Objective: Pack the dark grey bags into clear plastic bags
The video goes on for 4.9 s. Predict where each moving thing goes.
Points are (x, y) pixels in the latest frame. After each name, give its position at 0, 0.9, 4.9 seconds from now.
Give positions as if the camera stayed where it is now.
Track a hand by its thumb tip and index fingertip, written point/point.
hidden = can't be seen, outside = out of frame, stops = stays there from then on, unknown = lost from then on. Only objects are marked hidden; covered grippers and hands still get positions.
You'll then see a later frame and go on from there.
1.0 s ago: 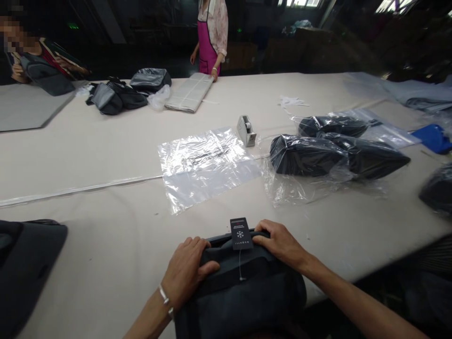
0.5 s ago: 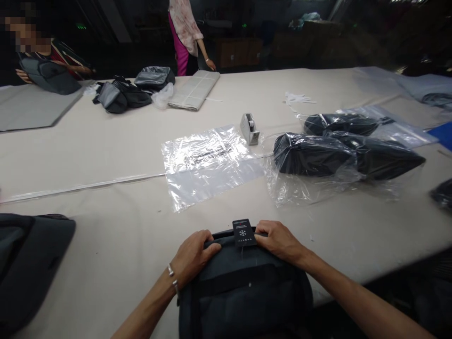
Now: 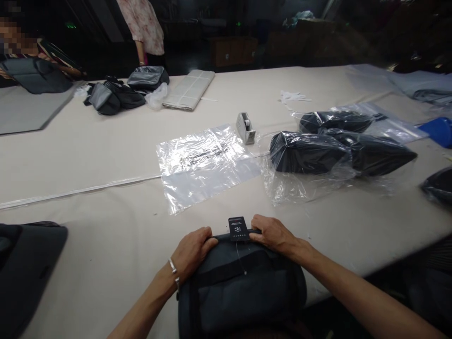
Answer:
left hand: (215, 237)/(211, 245) (216, 239)/(213, 243) (195, 190)/(195, 191)
right hand: (250, 233)/(257, 235) (245, 261)/(247, 265) unknown

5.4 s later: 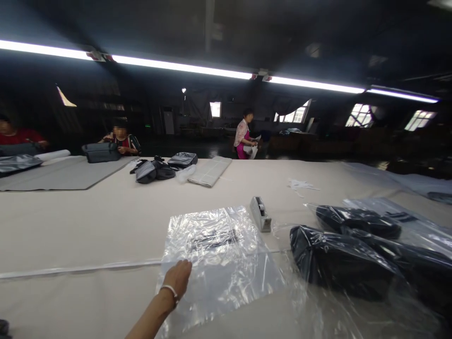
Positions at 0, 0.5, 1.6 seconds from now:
clear plastic bag: (215, 264) (213, 265) (244, 285)
left hand: (184, 278)/(191, 274) (190, 269)/(192, 276) (177, 285)/(174, 294)

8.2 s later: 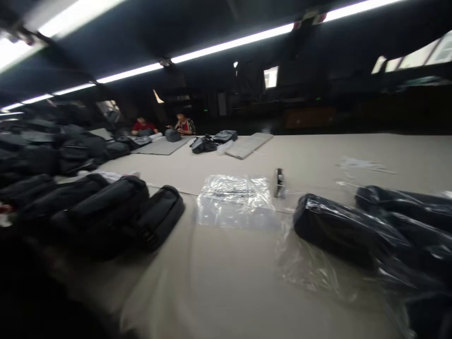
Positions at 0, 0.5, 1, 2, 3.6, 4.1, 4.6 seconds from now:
dark grey bag with tag: (160, 217) (157, 214) (153, 218) (188, 264) (212, 303) (218, 267) (218, 267)

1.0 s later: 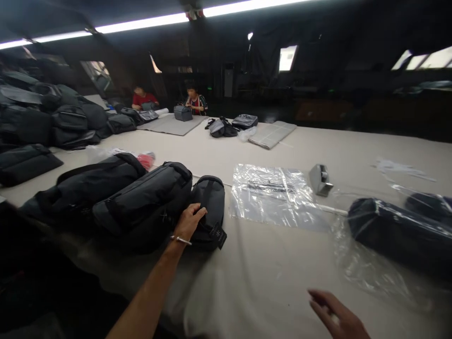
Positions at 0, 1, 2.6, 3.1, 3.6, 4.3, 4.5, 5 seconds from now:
dark grey bag with tag: (208, 211) (260, 267) (307, 315) (296, 272) stops
clear plastic bag: (272, 195) (272, 195) (272, 195) (272, 195) (272, 195) (274, 198) (270, 200) (274, 205)
left hand: (205, 209)/(206, 213) (257, 216)/(255, 215) (277, 259)/(270, 247) (238, 233)/(234, 221) (229, 206)/(228, 202) (255, 200)/(250, 201) (256, 202)/(250, 202) (254, 213)/(252, 216)

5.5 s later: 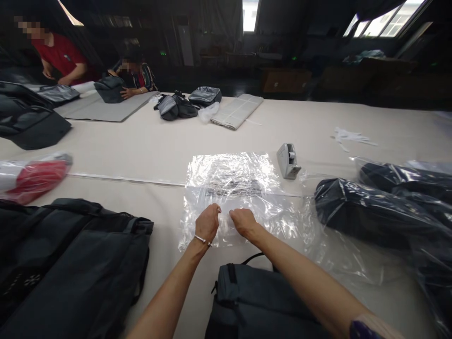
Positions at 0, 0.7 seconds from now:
clear plastic bag: (240, 202) (246, 219)
left hand: (217, 210)/(220, 213) (193, 191)/(192, 198)
right hand: (231, 219)/(233, 218) (313, 202)/(319, 200)

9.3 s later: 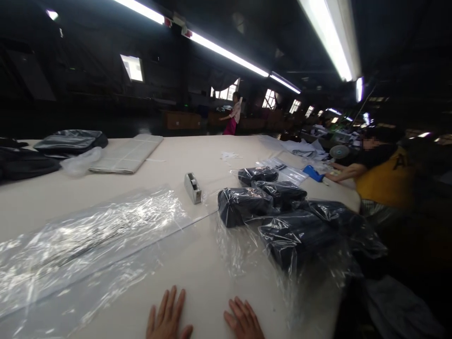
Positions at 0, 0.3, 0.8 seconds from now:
left hand: (186, 325)/(183, 296) (227, 255)/(212, 255) (213, 286)/(202, 265)
right hand: (228, 334)/(225, 314) (241, 337)/(236, 311) unknown

